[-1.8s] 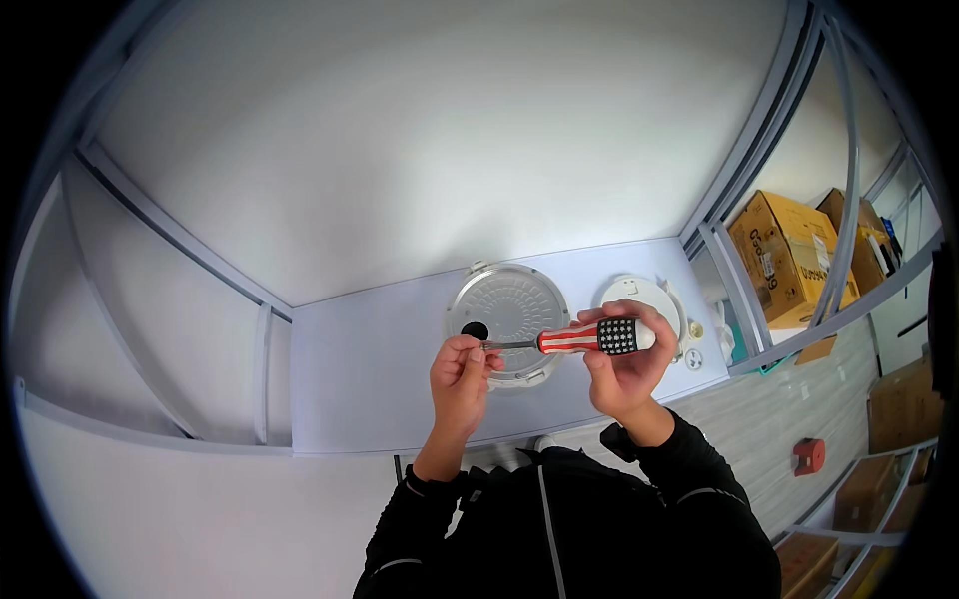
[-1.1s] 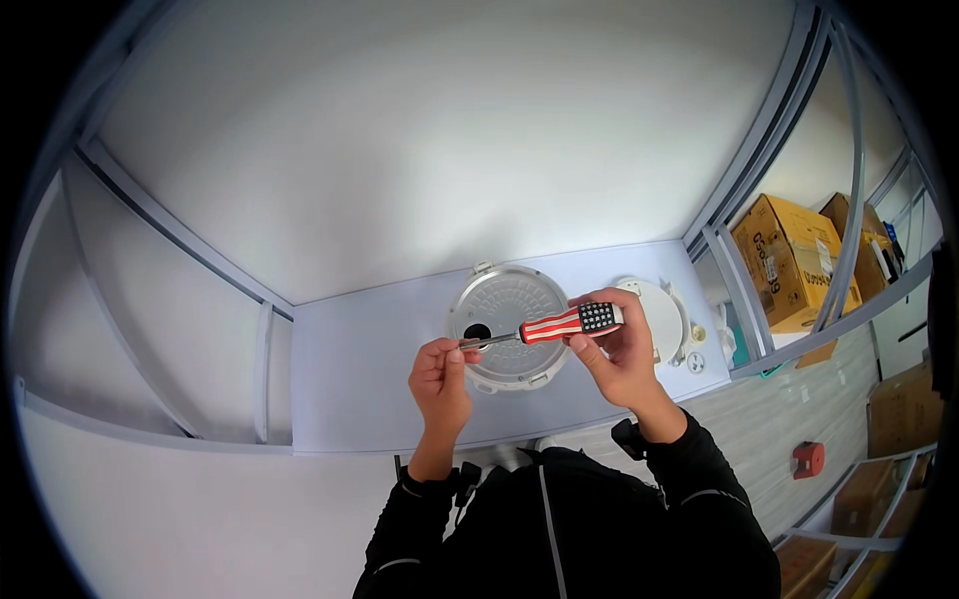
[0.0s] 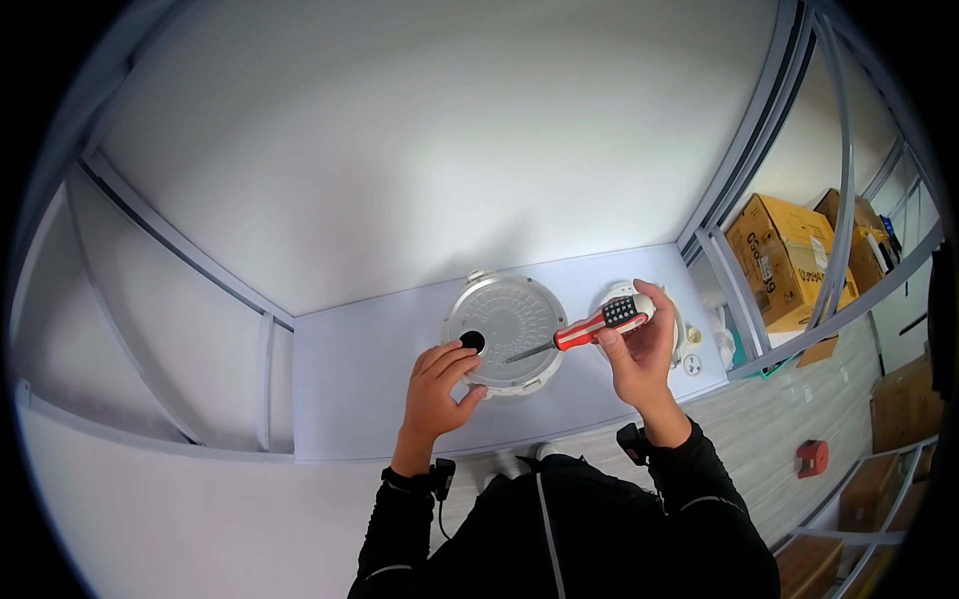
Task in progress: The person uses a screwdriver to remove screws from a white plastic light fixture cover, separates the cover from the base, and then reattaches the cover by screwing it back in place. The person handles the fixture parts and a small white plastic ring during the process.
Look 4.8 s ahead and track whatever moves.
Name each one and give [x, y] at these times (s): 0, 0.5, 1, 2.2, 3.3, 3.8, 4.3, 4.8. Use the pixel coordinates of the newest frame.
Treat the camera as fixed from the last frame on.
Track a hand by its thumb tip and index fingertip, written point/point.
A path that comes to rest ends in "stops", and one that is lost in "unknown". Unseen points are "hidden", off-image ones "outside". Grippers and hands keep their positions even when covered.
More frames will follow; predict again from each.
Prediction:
flag-patterned screwdriver: [587, 328] [584, 333] [571, 314] [538, 316] [501, 302] [487, 301] [492, 318] [510, 343]
left hand: [482, 389]/[476, 365] [490, 395]/[491, 370] [476, 361]/[491, 345] [499, 355]/[497, 345] [489, 350]/[487, 337] [487, 348]/[483, 331] [492, 350]/[487, 336] [510, 359]/[508, 344]
right hand: [599, 333]/[631, 283] [592, 340]/[624, 287] [576, 334]/[595, 272] [540, 340]/[539, 275] [496, 324]/[484, 263] [489, 319]/[480, 262] [494, 324]/[484, 267] [489, 347]/[499, 292]

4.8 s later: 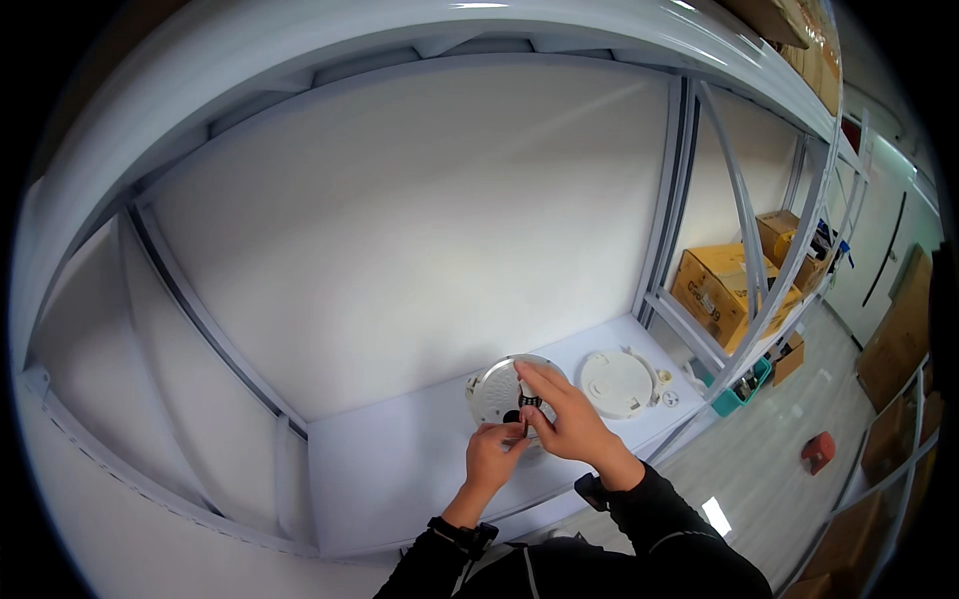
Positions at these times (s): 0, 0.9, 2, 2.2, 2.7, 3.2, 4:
flag-patterned screwdriver: [527, 404] [520, 419] [586, 397] [604, 379] [618, 366] [621, 364] [624, 383]
left hand: [527, 441]/[523, 429] [533, 449]/[529, 440] [557, 454]/[545, 443] [535, 457]/[526, 448] [520, 442]/[512, 434] [521, 428]/[518, 423] [542, 443]/[541, 434]
right hand: [512, 413]/[513, 369] [514, 437]/[510, 396] [582, 415]/[583, 365] [598, 395]/[607, 348] [617, 378]/[626, 330] [626, 371]/[649, 327] [631, 396]/[654, 344]

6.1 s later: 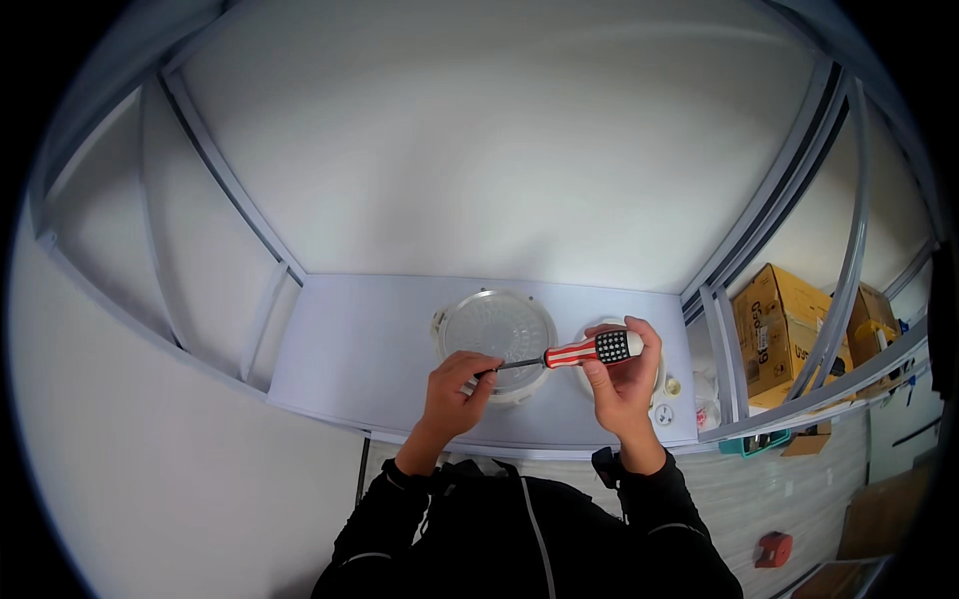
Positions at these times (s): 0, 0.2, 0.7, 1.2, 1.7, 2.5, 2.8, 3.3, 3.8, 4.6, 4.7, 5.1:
flag-patterned screwdriver: [581, 352] [587, 346] [596, 340] [599, 352] [572, 361] [544, 357] [531, 353] [524, 351] [519, 352] stops
left hand: [492, 375]/[497, 360] [484, 378]/[487, 346] [474, 391]/[454, 372] [522, 391]/[496, 381] [509, 392]/[500, 373] [513, 390]/[506, 381] stops
right hand: [584, 364]/[623, 318] [590, 359]/[629, 314] [601, 351]/[642, 309] [602, 362]/[647, 317] [567, 372]/[613, 315] [533, 370]/[555, 318] [519, 368]/[539, 306] [516, 368]/[526, 309] [511, 371]/[522, 314] [511, 368]/[521, 318] [507, 373]/[510, 321] [507, 368]/[508, 318]

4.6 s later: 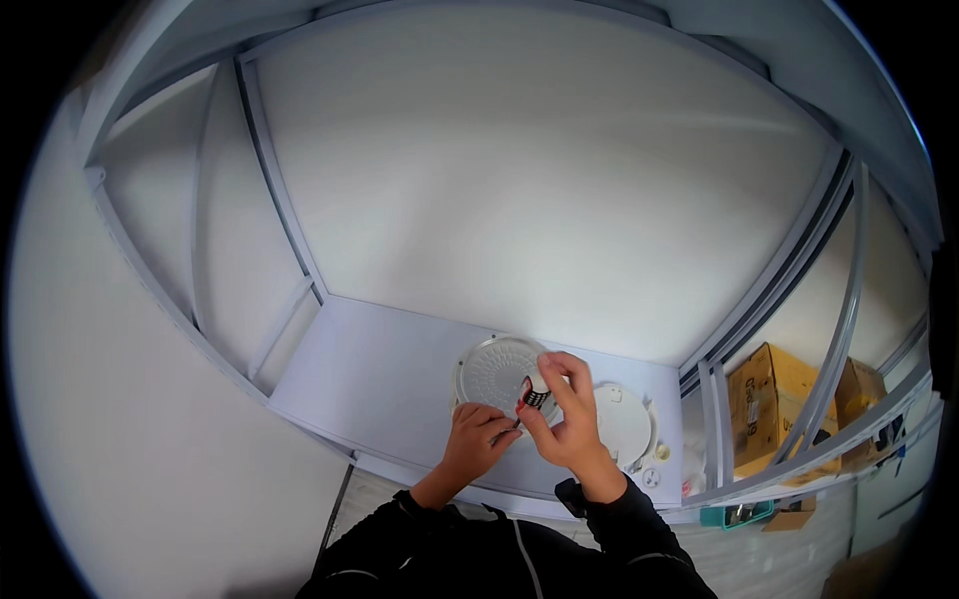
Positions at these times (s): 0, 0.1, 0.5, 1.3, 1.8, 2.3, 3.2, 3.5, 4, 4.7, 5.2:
flag-patterned screwdriver: [532, 397] [526, 395] [527, 395] [527, 398] [521, 395] [511, 406] [504, 413] [505, 418] [615, 447] [660, 446] [645, 447]
left hand: [515, 434]/[511, 425] [517, 435]/[512, 426] [516, 435]/[512, 426] [512, 435]/[511, 427] [503, 435]/[504, 427] [496, 436]/[500, 425] [486, 446]/[491, 433] [486, 444]/[492, 433] [488, 437]/[490, 422] [579, 455]/[549, 433] [582, 455]/[542, 429]
right hand: [520, 407]/[537, 362] [516, 411]/[528, 363] [516, 406]/[526, 361] [525, 400]/[535, 361] [506, 412]/[518, 370] [491, 414]/[510, 373] [492, 414]/[521, 371] [484, 418]/[522, 372] [596, 436]/[645, 419] [646, 437]/[655, 443] [637, 451]/[650, 434]

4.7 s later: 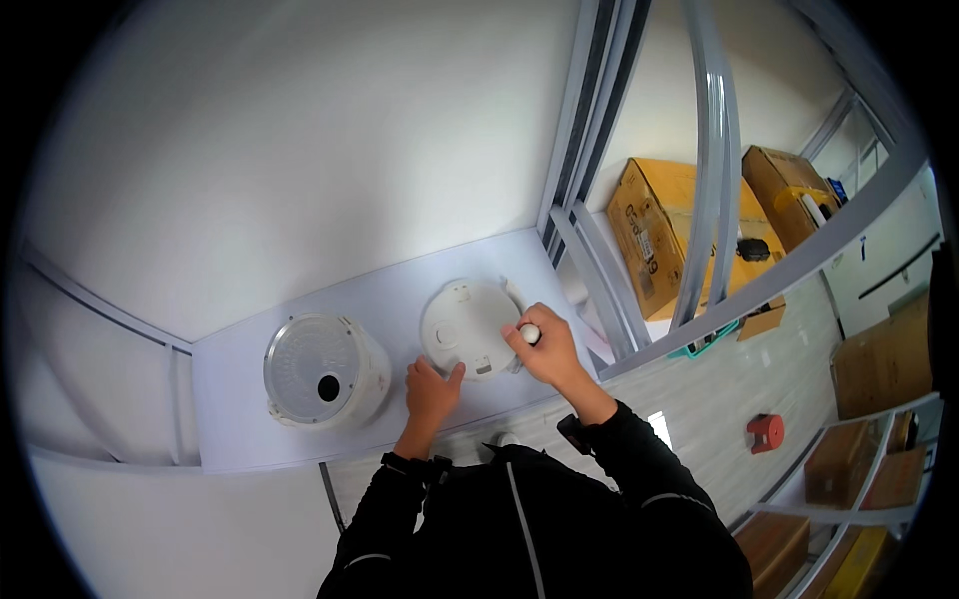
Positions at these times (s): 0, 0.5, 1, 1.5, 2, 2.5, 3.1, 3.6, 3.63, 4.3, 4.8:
flag-patterned screwdriver: [529, 335] [533, 329] [530, 329] [522, 325] [513, 320] [482, 352] [421, 373] [404, 416] [403, 419] [424, 436] [434, 439]
round white plastic cover: [470, 328] [470, 330] [467, 336] [453, 350] [439, 355] [403, 380] [337, 422] [311, 452] [310, 452] [328, 456] [328, 469]
curved white plastic handle: [515, 299] [522, 316] [520, 315] [516, 318] [505, 309] [455, 338] [401, 355] [376, 399] [376, 400] [397, 415] [413, 422]
left hand: [461, 369]/[423, 359] [469, 366]/[417, 356] [463, 373]/[414, 351] [436, 374]/[389, 363] [427, 378]/[390, 359] [376, 389]/[350, 366] [371, 449]/[334, 438] [355, 470]/[318, 468] [355, 471]/[318, 470] [344, 472]/[303, 444] [345, 476]/[308, 450]
right hand: [505, 332]/[523, 334] [524, 337]/[534, 312] [522, 335]/[537, 325] [516, 336]/[531, 328] [504, 324]/[518, 320] [457, 350]/[471, 341] [402, 377]/[419, 374] [379, 416]/[394, 403] [378, 419]/[391, 400] [392, 440]/[407, 381] [394, 444]/[423, 377]

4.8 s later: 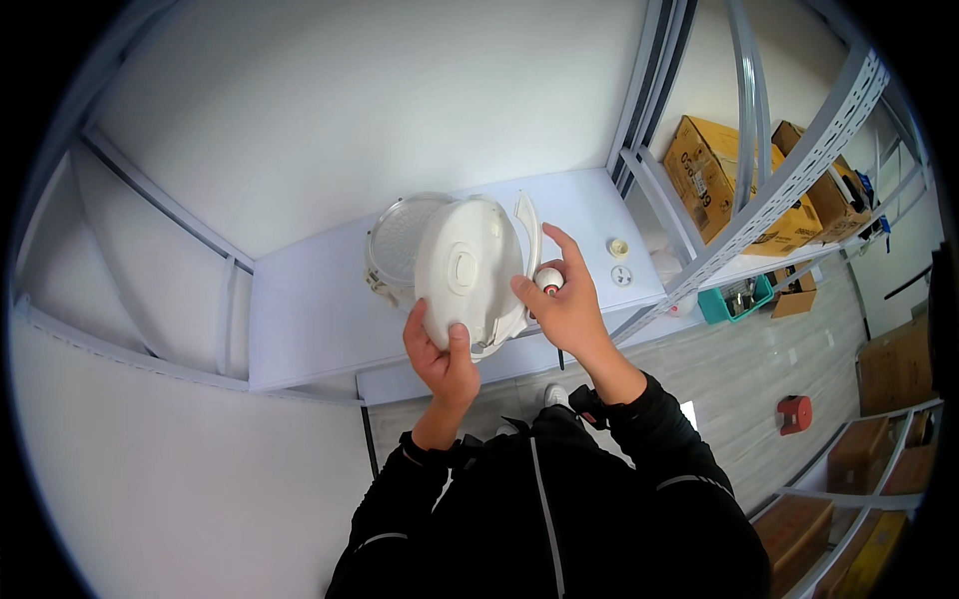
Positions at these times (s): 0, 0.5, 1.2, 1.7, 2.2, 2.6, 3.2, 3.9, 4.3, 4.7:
flag-patterned screwdriver: [550, 285] [552, 289] [543, 305] [539, 310] [550, 311] [567, 302] [592, 287] [561, 312] [566, 307] [564, 303]
round white plastic cover: [468, 277] [477, 282] [484, 283] [484, 281] [493, 273] [488, 271] [502, 279] [491, 294] stops
curved white plastic handle: [530, 270] [537, 273] [532, 279] [526, 276] [537, 271] [535, 271] [527, 288] [506, 309] stops
left hand: [455, 326]/[417, 301] [464, 329]/[426, 300] [462, 332]/[432, 300] [461, 345]/[428, 314] [515, 351]/[446, 291] [509, 353]/[489, 313] [494, 356]/[440, 286] [491, 334]/[408, 284] stops
right hand: [514, 285]/[542, 230] [517, 288]/[551, 235] [509, 302]/[548, 237] [503, 311]/[542, 241] [514, 310]/[556, 240] [534, 294]/[564, 236] [559, 272]/[565, 259] [523, 307]/[552, 290] [527, 301]/[559, 295] [526, 297]/[554, 290]

